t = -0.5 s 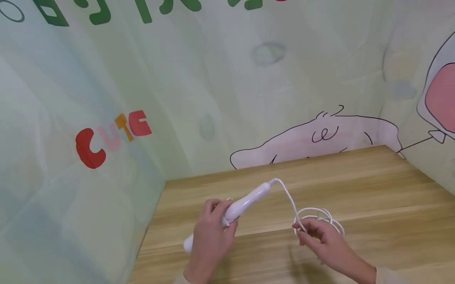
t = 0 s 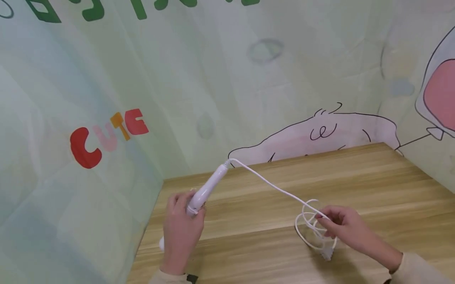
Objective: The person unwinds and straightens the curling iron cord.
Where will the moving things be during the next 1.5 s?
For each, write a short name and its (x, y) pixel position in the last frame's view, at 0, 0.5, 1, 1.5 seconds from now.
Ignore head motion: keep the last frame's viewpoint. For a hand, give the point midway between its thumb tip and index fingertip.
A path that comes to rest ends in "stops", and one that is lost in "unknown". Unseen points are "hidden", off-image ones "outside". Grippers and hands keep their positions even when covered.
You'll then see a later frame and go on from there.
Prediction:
white curling iron: (194, 207) (179, 213) (170, 218) (194, 231)
white power cord with plug: (309, 213) (333, 201) (346, 201) (347, 207)
left hand: (193, 199) (177, 205) (169, 211) (186, 220)
right hand: (307, 218) (331, 206) (349, 197) (347, 200)

